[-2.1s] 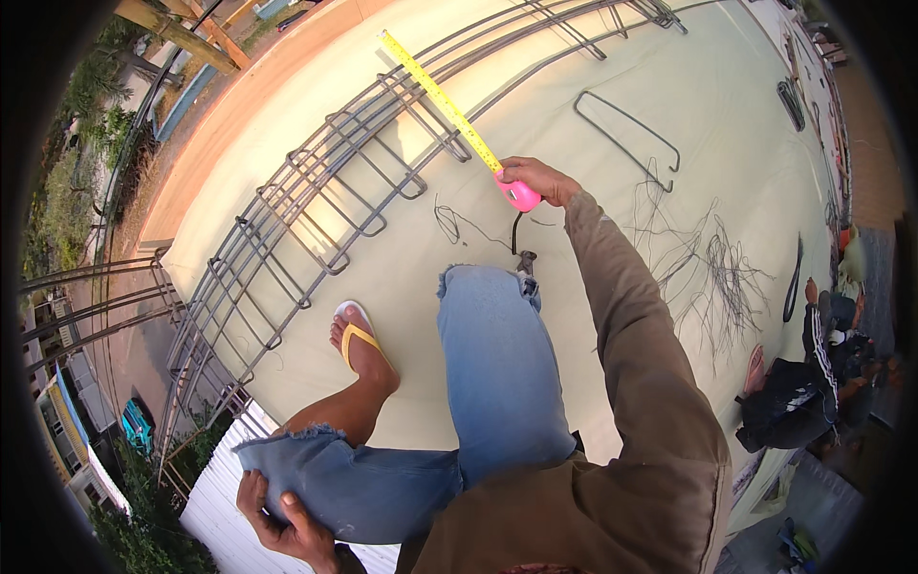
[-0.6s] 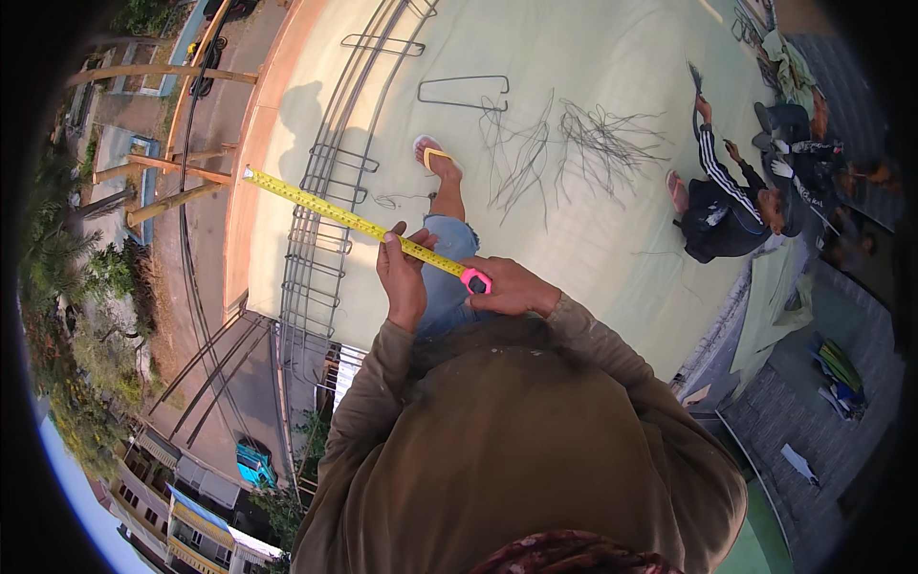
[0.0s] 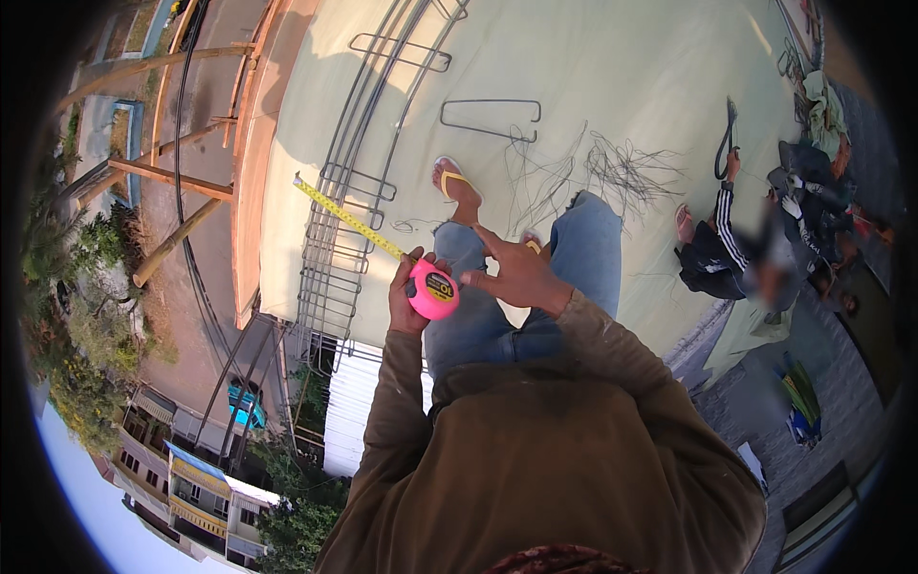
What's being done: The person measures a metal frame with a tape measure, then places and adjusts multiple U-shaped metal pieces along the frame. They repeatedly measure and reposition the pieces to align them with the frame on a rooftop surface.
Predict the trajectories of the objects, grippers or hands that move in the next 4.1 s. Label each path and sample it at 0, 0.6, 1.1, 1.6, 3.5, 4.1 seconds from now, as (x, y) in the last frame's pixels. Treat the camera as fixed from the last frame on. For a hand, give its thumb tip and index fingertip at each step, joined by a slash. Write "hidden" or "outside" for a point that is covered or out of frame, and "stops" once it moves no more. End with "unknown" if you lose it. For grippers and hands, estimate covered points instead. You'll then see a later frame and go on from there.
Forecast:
pink tape measure: (432, 291) (491, 354) (498, 327) (552, 251) (480, 79) (498, 47)
bent steel stirrup: (492, 118) (486, 127) (503, 102) (652, 82) hidden hidden
left hand: (399, 257)/(419, 249) (460, 308)/(475, 295) (480, 283)/(494, 278) (530, 213)/(542, 215) (443, 76)/(445, 78) (440, 71)/(443, 70)
right hand: (468, 283)/(483, 235) (522, 111)/(524, 106) (544, 117)/(544, 118) (655, 94)/(652, 103) (471, 78)/(467, 77) (494, 42)/(515, 18)

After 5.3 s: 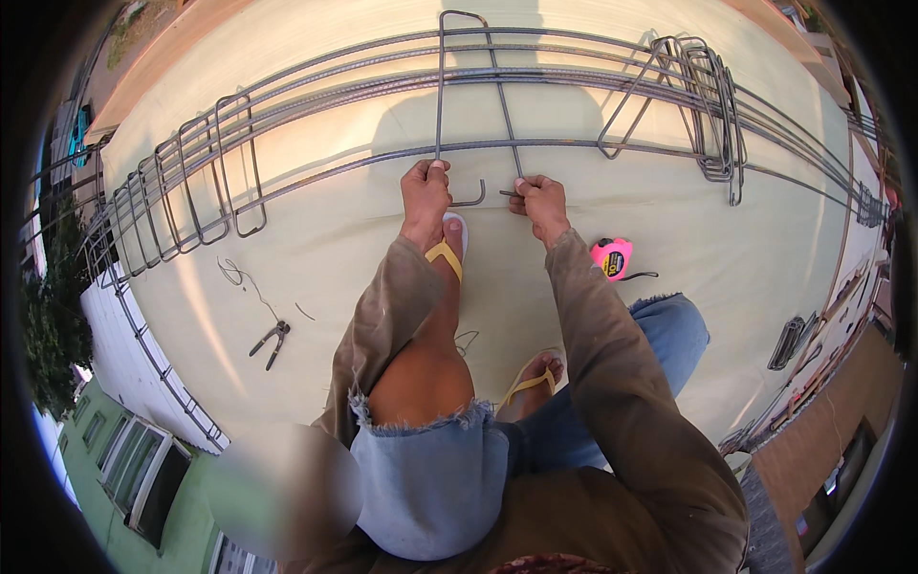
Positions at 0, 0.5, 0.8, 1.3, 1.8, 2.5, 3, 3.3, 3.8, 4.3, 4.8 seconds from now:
bent steel stirrup: (475, 109) (478, 108) (478, 107) (467, 110) (476, 111) (454, 110) (452, 104) (449, 106) (450, 109) (451, 104) (429, 81)
left hand: (440, 163)/(449, 169) (457, 164)/(467, 173) (461, 162)/(467, 170) (425, 169)/(433, 181) (460, 167)/(463, 174) (476, 159)/(477, 156) (466, 148)/(466, 145) (469, 152)/(469, 149) (473, 154)/(473, 151) (480, 144)/(479, 143) (457, 110)/(455, 107)
right hand: (517, 180)/(516, 184) (529, 170)/(530, 175) (533, 161)/(532, 165) (549, 151)/(549, 155) (558, 163)/(561, 158) (574, 147)/(568, 144) (572, 148)/(567, 145) (570, 149)/(566, 145) stops

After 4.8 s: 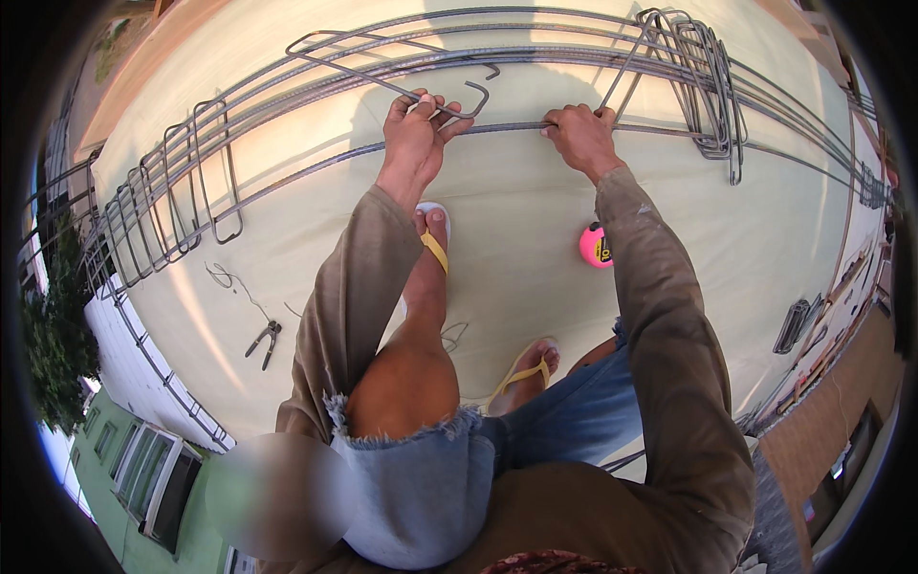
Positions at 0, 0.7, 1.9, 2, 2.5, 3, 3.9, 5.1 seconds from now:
bent steel stirrup: (393, 69) (399, 76) (395, 71) (396, 70) (395, 50) (393, 46) (382, 43) (379, 33)
left hand: (429, 96)/(428, 93) (325, 44)/(308, 49) (321, 15)/(305, 32) (321, 14)/(306, 32) outside/(310, 5) outside (401, 43)/(389, 10) (400, 74)/(400, 48)
right hand: (549, 131)/(551, 131) (526, 74)/(529, 47) (507, 82)/(515, 75) (485, 97)/(497, 96) (469, 86)/(468, 95) (464, 82)/(467, 89) (461, 84)/(458, 91) (460, 80)/(460, 87)

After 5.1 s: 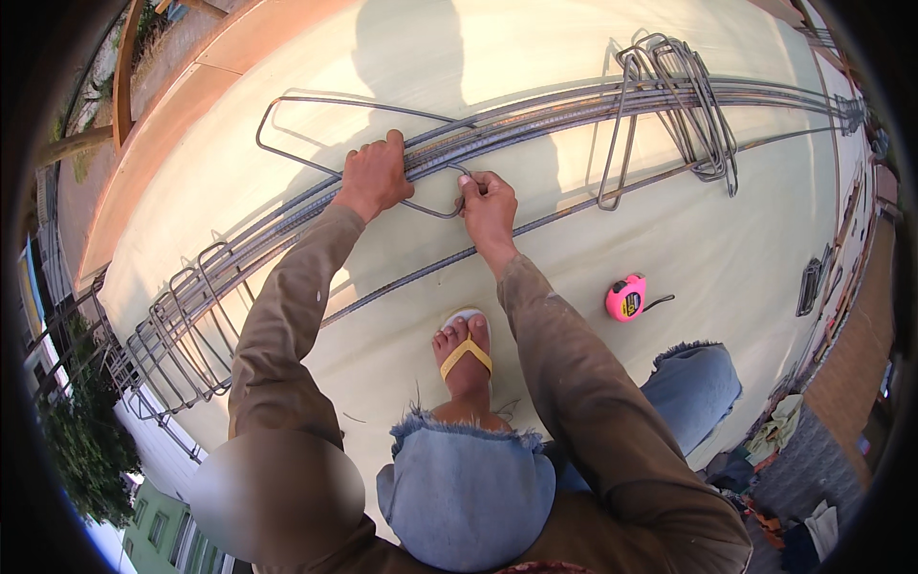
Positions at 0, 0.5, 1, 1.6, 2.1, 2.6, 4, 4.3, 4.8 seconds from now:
bent steel stirrup: (366, 143) (367, 147) (370, 150) (359, 171) (357, 177) (358, 186) (380, 187) (380, 187) (384, 178)
left hand: (399, 184)/(391, 155) (407, 188)/(390, 155) (384, 117)/(380, 105) (352, 134)/(342, 140) (349, 145)/(341, 157) (353, 151)/(343, 160) (410, 183)/(409, 167) (411, 187)/(409, 169) (355, 136)/(339, 136)
right hand: (462, 178)/(462, 183) (506, 124)/(506, 142) (499, 133)/(502, 136) (505, 137)/(506, 141) (467, 183)/(482, 181) (473, 186)/(476, 187) (488, 198)/(481, 201) (488, 197)/(478, 200) (488, 188)/(477, 189)

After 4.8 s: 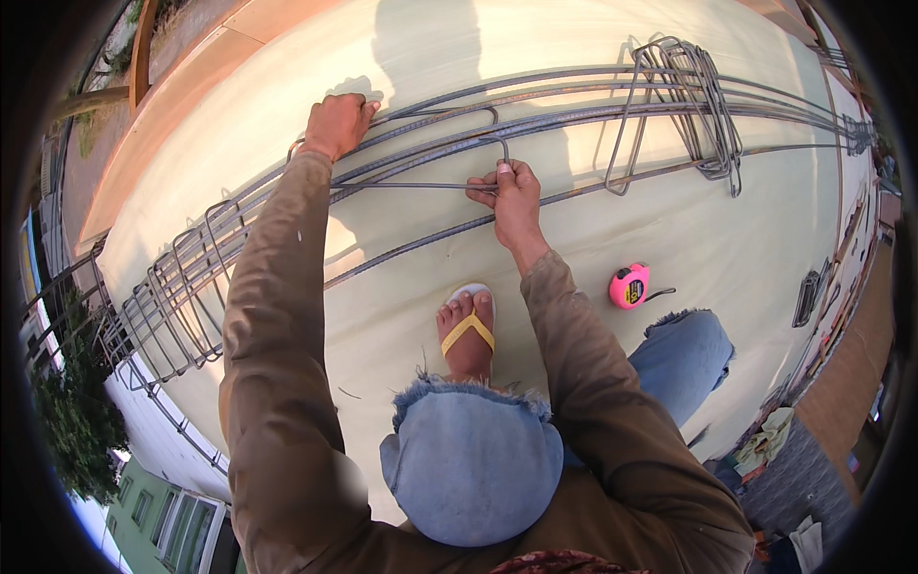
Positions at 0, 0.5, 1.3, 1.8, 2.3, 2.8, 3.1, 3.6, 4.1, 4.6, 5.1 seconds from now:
pink tape measure: (628, 286) (628, 286) (628, 286) (628, 286) (628, 286) (628, 286) (628, 286) (628, 286) (628, 286) (645, 291) (694, 316)
bent steel stirrup: (402, 149) (391, 128) (402, 169) (382, 129) (328, 107) (610, 101) (761, 186) (702, 404) (692, 401) stops
left hand: (377, 107)/(360, 107) (384, 90)/(350, 92) (364, 148)/(340, 173) (362, 103)/(330, 122) (304, 129)/(309, 162) (452, 154)/(452, 174) (671, 131)/(660, 128) (609, 274)/(598, 261) (507, 385)/(498, 387) (499, 428)/(503, 418) (508, 370)/(523, 361)
right hand: (503, 165)/(492, 167) (495, 160)/(484, 161) (507, 133)/(509, 140) (521, 85)/(522, 72) (520, 92)/(513, 72) (485, 178)/(465, 171) (680, 189)/(656, 181) (678, 425)/(671, 418) (646, 345)/(675, 333) (622, 296)/(642, 266) (648, 338)/(675, 317)

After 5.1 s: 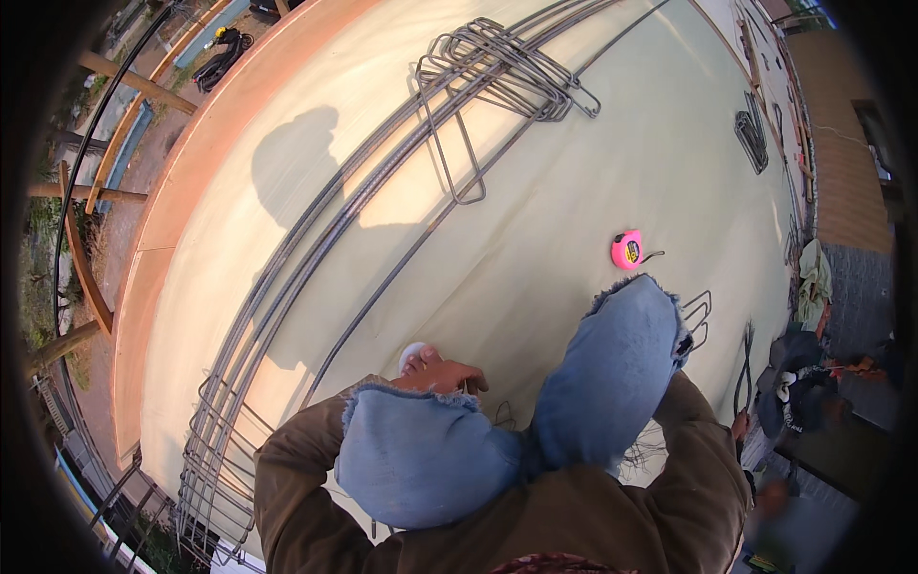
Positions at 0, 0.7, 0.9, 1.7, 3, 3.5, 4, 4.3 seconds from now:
bent steel stirrup: (450, 136) (450, 136) (449, 135) (458, 133) (462, 137) (462, 131) (468, 129) (467, 125)
left hand: (466, 398)/(478, 384) (419, 359)/(424, 348) (376, 350)/(376, 338) (368, 324)/(367, 318) (445, 107)/(462, 119) (448, 103)/(466, 120) (453, 97)/(468, 118) (452, 95)/(467, 111)
right hand: (610, 290)/(620, 256) (500, 241)/(491, 225) (437, 139)/(443, 123) (454, 146)/(454, 141) (463, 88)/(475, 91) (460, 77)/(475, 95) (463, 76)/(475, 94) (459, 82)/(468, 101)

